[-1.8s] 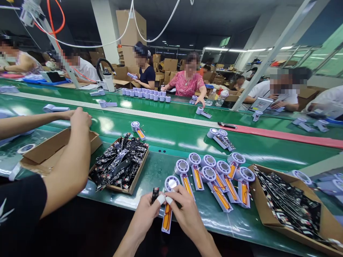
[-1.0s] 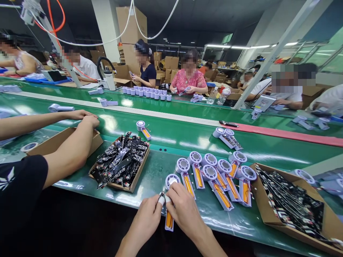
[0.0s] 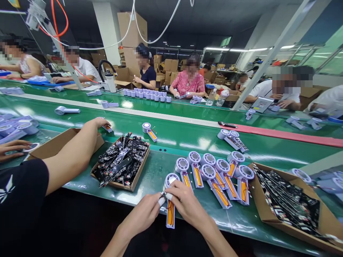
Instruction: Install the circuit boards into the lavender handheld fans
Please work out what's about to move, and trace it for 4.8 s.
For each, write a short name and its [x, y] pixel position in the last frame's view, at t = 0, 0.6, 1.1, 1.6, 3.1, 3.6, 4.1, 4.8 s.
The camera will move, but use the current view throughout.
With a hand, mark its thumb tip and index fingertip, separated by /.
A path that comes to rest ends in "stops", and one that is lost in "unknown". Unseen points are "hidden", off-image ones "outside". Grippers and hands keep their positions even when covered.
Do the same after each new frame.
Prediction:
left hand: [163, 199]/[162, 212] [160, 199]/[161, 189] [163, 195]/[167, 201] [162, 199]/[164, 192] [158, 201]/[164, 191] [156, 202]/[168, 193] [157, 199]/[165, 191] [157, 202]/[165, 190]
right hand: [171, 193]/[164, 196] [178, 197]/[172, 196] [171, 198]/[164, 197] [171, 195]/[167, 197] [178, 202]/[169, 198] [175, 202]/[166, 198] [175, 202]/[165, 201] [170, 194]/[166, 196]

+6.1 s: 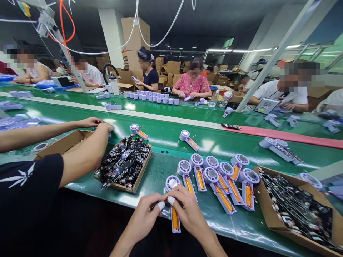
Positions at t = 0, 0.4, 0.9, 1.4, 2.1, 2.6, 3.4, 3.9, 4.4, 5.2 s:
lavender handheld fan with orange battery: [174, 202] [175, 201] [173, 203] [169, 201] [165, 193] [167, 198] [170, 195] [169, 195] [168, 194] [166, 196]
narrow black circuit board: [160, 204] [168, 208] [184, 222] [187, 217] [181, 202] [176, 217] [179, 211] [180, 208] [174, 202] [172, 207]
left hand: [165, 203]/[170, 200] [163, 203]/[169, 198] [177, 203]/[180, 201] [176, 204]/[175, 195] [168, 192]/[168, 186] [163, 190]/[170, 189] [170, 196]/[171, 187] [166, 192]/[169, 185] [170, 194]/[166, 185] [168, 188]/[171, 189]
right hand: [171, 197]/[164, 197] [177, 197]/[173, 194] [175, 203]/[171, 202] [182, 199]/[179, 195] [182, 200]/[180, 208] [171, 202]/[174, 224] [177, 199]/[177, 215] [179, 212]/[175, 196] [178, 210]/[174, 192] [183, 219]/[176, 200]

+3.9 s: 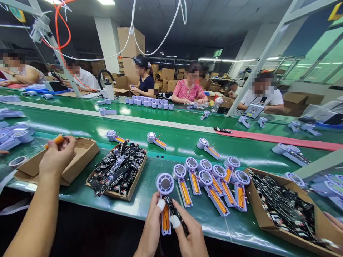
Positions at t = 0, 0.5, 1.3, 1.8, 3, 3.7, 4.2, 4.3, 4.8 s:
lavender handheld fan with orange battery: [165, 201] [164, 199] [162, 202] [166, 198] [162, 199] [166, 193] [170, 188] [170, 188] [166, 183]
narrow black circuit board: [176, 213] [170, 208] [168, 213] [171, 211] [163, 207] [168, 200] [171, 196] [171, 196] [163, 188]
lavender handheld fan with orange battery: [183, 184] [183, 184] [183, 184] [183, 184] [183, 184] [183, 184] [183, 184] [183, 184] [186, 203]
narrow black circuit board: hidden hidden hidden hidden hidden [112, 175] [142, 185] [164, 202] [163, 204]
left hand: [162, 197]/[165, 190] [166, 200]/[162, 191] [164, 194]/[167, 194] [168, 198]/[164, 188] [163, 196]/[164, 203] [114, 173]/[116, 172] [69, 171]/[80, 167] [69, 166]/[82, 165] [94, 159]/[101, 156]
right hand: [175, 218]/[171, 201] [174, 216]/[170, 198] [179, 225]/[172, 205] [176, 215]/[173, 195] unknown

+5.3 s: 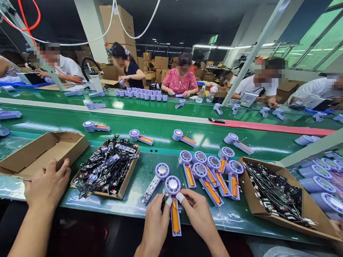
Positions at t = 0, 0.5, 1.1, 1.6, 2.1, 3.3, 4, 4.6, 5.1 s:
narrow black circuit board: [164, 203] [158, 208] [158, 204] [161, 203] [157, 200] [157, 203] [160, 201] [160, 203] [160, 205]
left hand: [173, 198]/[173, 205] [170, 198]/[167, 212] [143, 189]/[146, 195] [168, 200]/[169, 206] [166, 194]/[165, 205] [159, 200]/[163, 201] [158, 205]/[165, 202] [156, 209]/[164, 208] [158, 208]/[165, 215]
right hand: [178, 193]/[174, 194] [175, 207]/[163, 198] [175, 202]/[166, 198] [174, 204]/[167, 192] [173, 206]/[164, 196] [172, 201]/[167, 203] [174, 199]/[167, 200] [172, 203]/[166, 203] [174, 202]/[164, 199]

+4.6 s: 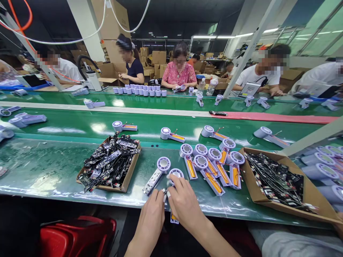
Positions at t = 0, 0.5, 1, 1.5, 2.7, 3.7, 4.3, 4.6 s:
narrow black circuit board: [162, 194] [162, 196] [162, 195] [162, 198] [161, 198] [157, 200] [161, 197] [161, 198]
left hand: [158, 199]/[166, 199] [160, 199]/[167, 205] [161, 198]/[167, 194] [161, 201]/[167, 195] [161, 198]/[162, 187] [160, 198]/[167, 195] [158, 202]/[167, 188] [155, 207]/[171, 193]
right hand: [174, 193]/[168, 194] [175, 193]/[166, 190] [185, 188]/[183, 176] [170, 191]/[166, 189] [174, 193]/[168, 193] [172, 193]/[164, 194] [182, 202]/[173, 200] [178, 194]/[171, 188]

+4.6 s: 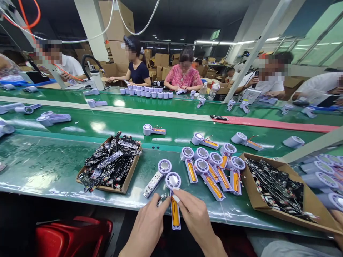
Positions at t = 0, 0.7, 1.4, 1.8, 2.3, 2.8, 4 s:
narrow black circuit board: [161, 201] [161, 199] [160, 204] [160, 203] [161, 204] [161, 200] [194, 214]
left hand: [156, 209]/[171, 196] [158, 207]/[172, 197] [162, 204]/[168, 198] [163, 202]/[169, 197] [161, 205]/[169, 198] [160, 201]/[167, 195] [176, 199]/[177, 188]
right hand: [179, 198]/[172, 191] [172, 198]/[164, 197] [173, 198]/[169, 201] [173, 197]/[170, 199] [174, 198]/[171, 200] [172, 195]/[164, 196] [185, 201]/[183, 193]

